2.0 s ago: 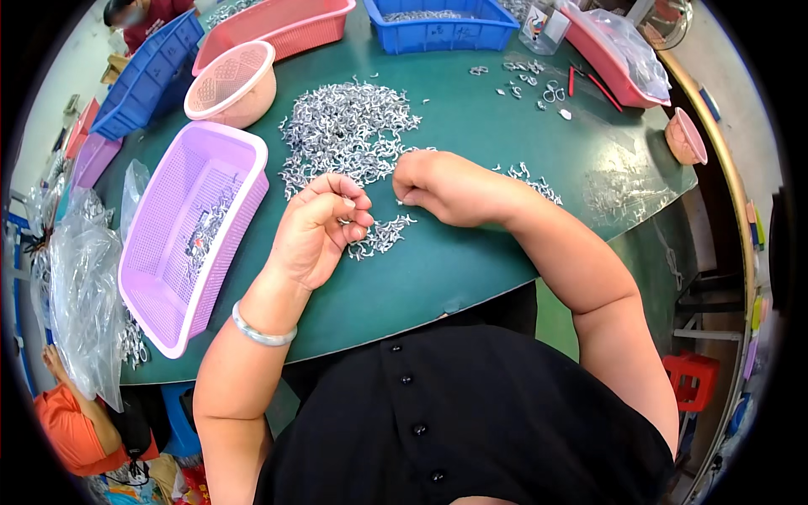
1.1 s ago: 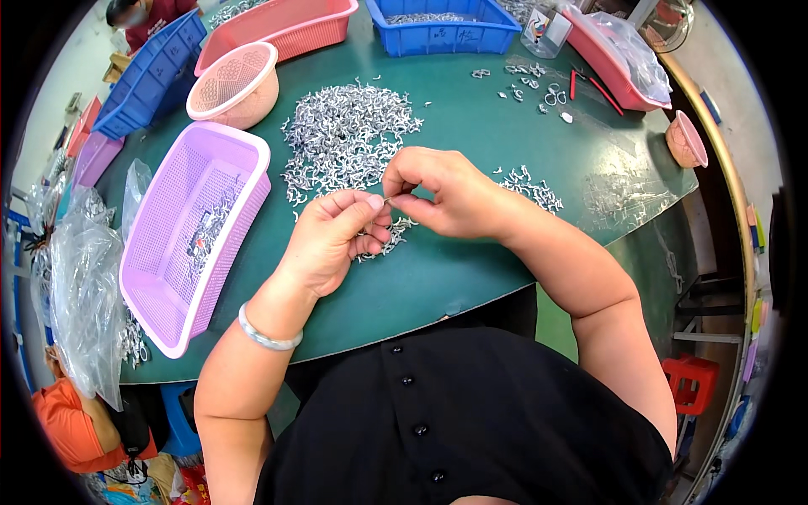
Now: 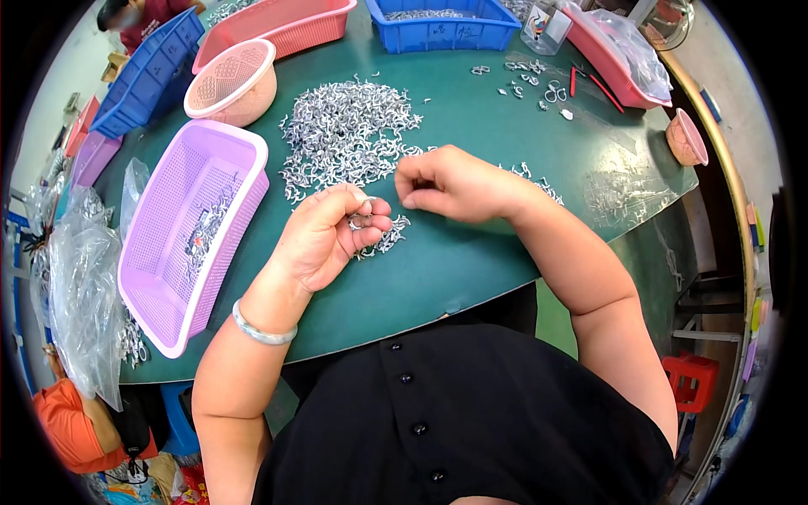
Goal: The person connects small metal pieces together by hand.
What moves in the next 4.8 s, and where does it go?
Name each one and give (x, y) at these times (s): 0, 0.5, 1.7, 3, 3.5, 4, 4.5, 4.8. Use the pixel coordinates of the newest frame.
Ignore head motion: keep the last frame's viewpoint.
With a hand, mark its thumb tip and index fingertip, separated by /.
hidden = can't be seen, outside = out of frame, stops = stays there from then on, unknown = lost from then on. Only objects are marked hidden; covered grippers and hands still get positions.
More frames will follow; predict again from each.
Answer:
left hand: (359, 192)/(361, 205) (360, 200)/(369, 191) (364, 191)/(372, 199) (367, 197)/(374, 198) (378, 201)/(385, 205) (375, 198)/(382, 202) (364, 191)/(381, 200) (364, 191)/(382, 200)
right hand: (416, 210)/(418, 202) (399, 198)/(391, 185) (405, 190)/(396, 182) (401, 204)/(396, 195) (396, 206)/(391, 193) (398, 194)/(395, 185) stops

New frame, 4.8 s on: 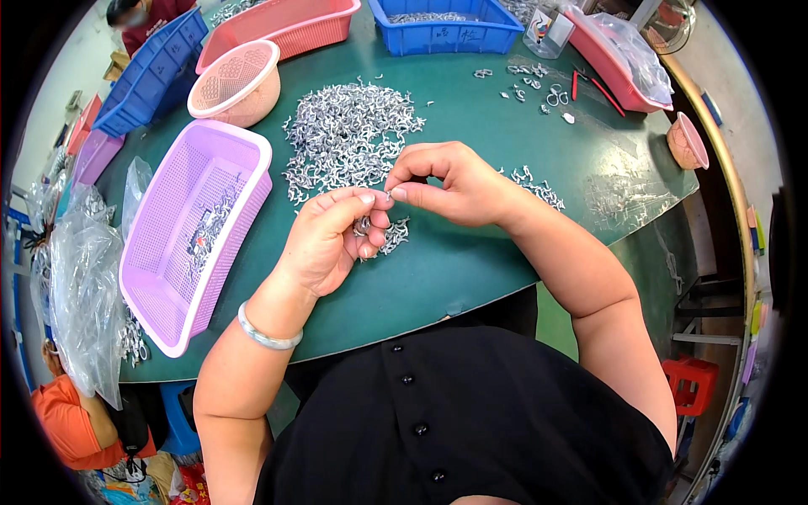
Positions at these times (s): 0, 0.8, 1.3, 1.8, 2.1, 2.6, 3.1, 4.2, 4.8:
small curved metal piece: hidden hidden (400, 212) (387, 199) (384, 196) (388, 198) (372, 191) hidden hidden
left hand: (367, 193)/(384, 202) (369, 193)/(370, 206) (353, 196)/(348, 208) (377, 199)/(386, 209) (377, 197)/(386, 206) (379, 204)/(387, 201) (368, 194)/(371, 198) (375, 197)/(385, 211) (384, 203)/(388, 206)
right hand: (398, 197)/(393, 190) (401, 201)/(397, 195) (414, 211)/(408, 206) (402, 198)/(397, 191) (404, 191)/(399, 184) (403, 200)/(398, 189) (410, 214)/(405, 205) (401, 201)/(388, 179) (403, 190)/(391, 172)

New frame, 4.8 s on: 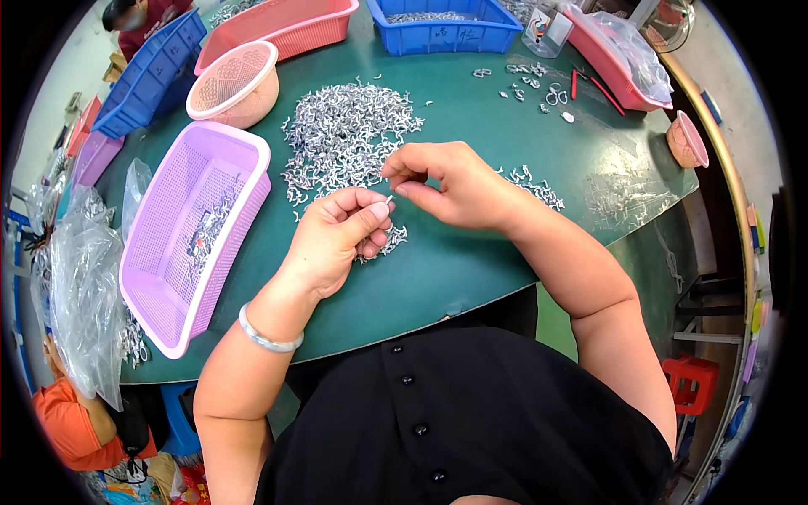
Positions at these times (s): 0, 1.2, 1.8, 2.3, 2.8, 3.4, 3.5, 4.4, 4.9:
handful of small metal pieces: (364, 239) (349, 223) (364, 231) (365, 236) (351, 222) (365, 231) (366, 232) (349, 220) (337, 216)
small curved metal piece: (389, 199) (357, 201) hidden hidden hidden hidden hidden hidden hidden
small curved metal piece: hidden hidden (394, 203) (387, 207) (365, 196) hidden hidden hidden hidden
small curved metal piece: hidden hidden hidden hidden hidden (392, 200) (392, 200) (352, 194) hidden
left hand: (383, 205)/(387, 207) (353, 203)/(353, 199) (373, 207)/(386, 208) (378, 202)/(386, 216) (357, 196)/(357, 202) (374, 202)/(386, 210) (375, 203)/(387, 211) (350, 193)/(357, 201) (341, 191)/(336, 199)
right hand: (402, 190)/(391, 173) (409, 221)/(409, 217) (403, 197)/(400, 195) (400, 206)/(399, 200) (408, 227)/(409, 220) (398, 196)/(400, 199) (398, 193)/(400, 199) (404, 211)/(398, 206) (395, 225)/(393, 220)

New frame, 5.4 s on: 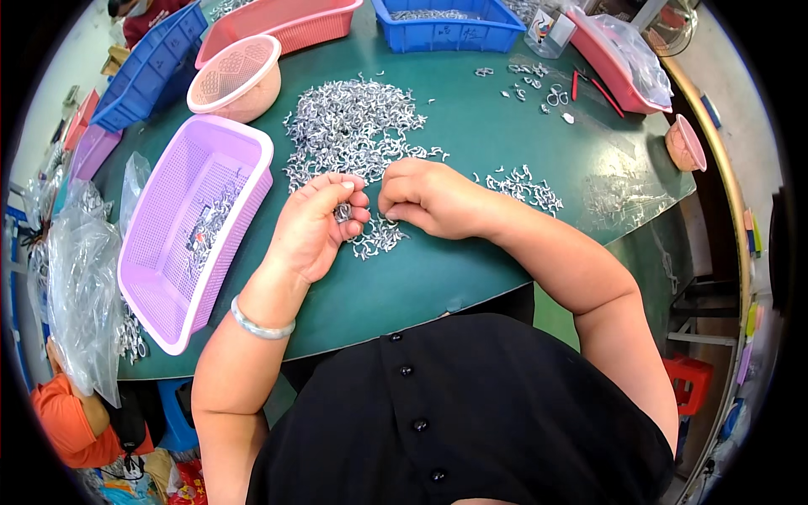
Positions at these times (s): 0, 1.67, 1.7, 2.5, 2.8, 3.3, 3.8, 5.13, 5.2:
handful of small metal pieces: (342, 212) (340, 211) (340, 211) (361, 229) (353, 225) (342, 216) (362, 231) (358, 223) (358, 222)
small curved metal piece: hidden hidden hidden (385, 197) (373, 191) (347, 186) hidden hidden hidden
small curved metal piece: hidden hidden hidden hidden hidden hidden (396, 203) (375, 193) (375, 193)
left hand: (346, 182)/(358, 182) (340, 192)/(336, 194) (340, 193)/(334, 196) (371, 194)/(383, 206) (362, 190)/(370, 203) (344, 185)/(341, 195) (373, 203)/(387, 209) (365, 186)/(372, 188) (364, 186)/(371, 189)
right hand: (394, 215)/(390, 210) (401, 226)/(399, 220) (400, 226)/(398, 219) (399, 199)/(394, 188) (396, 201)/(393, 189) (402, 232)/(400, 227) (397, 194)/(397, 198) (387, 196)/(391, 188) (384, 201)/(391, 188)

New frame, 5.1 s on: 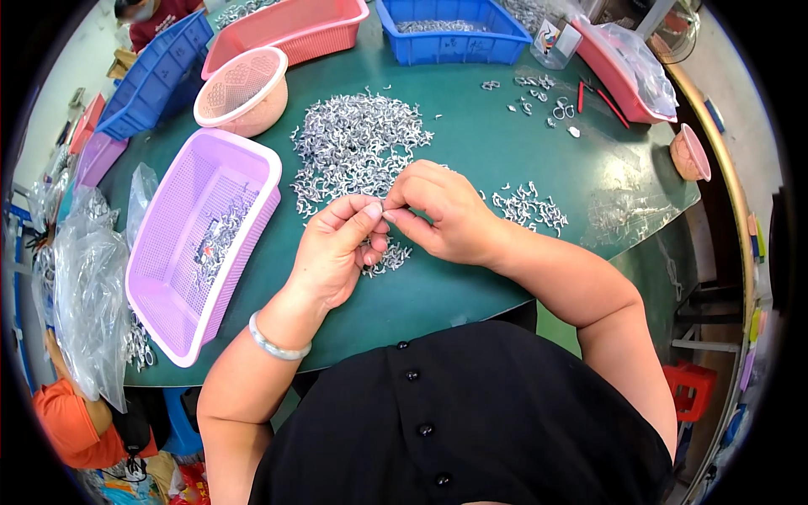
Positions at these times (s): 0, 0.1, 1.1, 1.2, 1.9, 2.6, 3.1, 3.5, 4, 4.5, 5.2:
handful of small metal pieces: (366, 241) (366, 241) hidden hidden (344, 220) (362, 245) (365, 244) (364, 240) (350, 224) (368, 247) (367, 247)
small curved metal piece: (383, 212) (382, 212) (388, 210) (388, 209) (342, 198) hidden hidden hidden hidden hidden hidden
small curved metal piece: hidden hidden hidden hidden hidden (390, 219) (386, 214) (379, 210) (356, 208) hidden hidden
left hand: (373, 205)/(380, 207) (372, 204)/(379, 208) (378, 209)/(383, 209) (380, 211)/(385, 211) (342, 198)/(341, 196) (377, 214)/(384, 216) (378, 211)/(380, 216) (372, 206)/(377, 214) (346, 204)/(345, 203) (381, 219)/(388, 227) (379, 216)/(388, 226)
right hand: (394, 215)/(398, 207) (392, 220)/(398, 207) (397, 215)/(395, 202) (398, 213)/(396, 204) (400, 237)/(397, 231) (398, 211)/(400, 214) (399, 207)/(401, 216) (407, 226)/(404, 218) (411, 247)/(411, 242) (406, 220)/(408, 218) (405, 206)/(407, 210)

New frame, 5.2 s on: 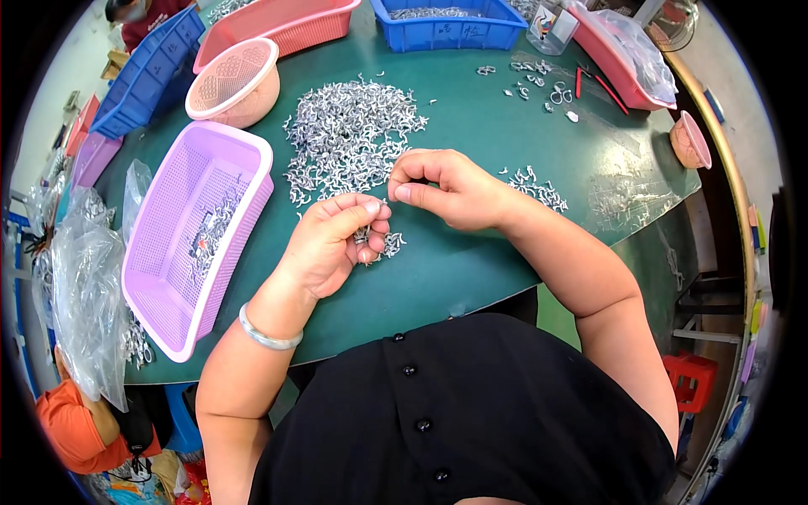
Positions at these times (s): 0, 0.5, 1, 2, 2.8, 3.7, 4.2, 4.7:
handful of small metal pieces: (361, 235) (359, 229) (353, 225) (361, 231) (347, 213) (359, 236) (359, 231) (344, 218)
small curved metal piece: (384, 202) (369, 196) (356, 192) hidden hidden hidden hidden hidden
small curved metal piece: hidden hidden hidden (386, 201) (346, 190) hidden hidden hidden
small curved metal piece: hidden hidden hidden hidden hidden (389, 213) (378, 201) (348, 197)
left hand: (373, 202)/(383, 212) (366, 197)/(374, 209) (351, 189)/(356, 208) (371, 206)/(374, 205) (342, 188)/(345, 188) (375, 203)/(378, 207) (369, 196)/(371, 204) (341, 198)/(340, 196)
right hand: (400, 192)/(402, 196) (408, 226)/(404, 223) (406, 233)/(408, 230) (395, 199)/(402, 204) (405, 236)/(403, 232) (398, 209)/(399, 207) (399, 200)/(401, 198) (403, 235)/(401, 230)

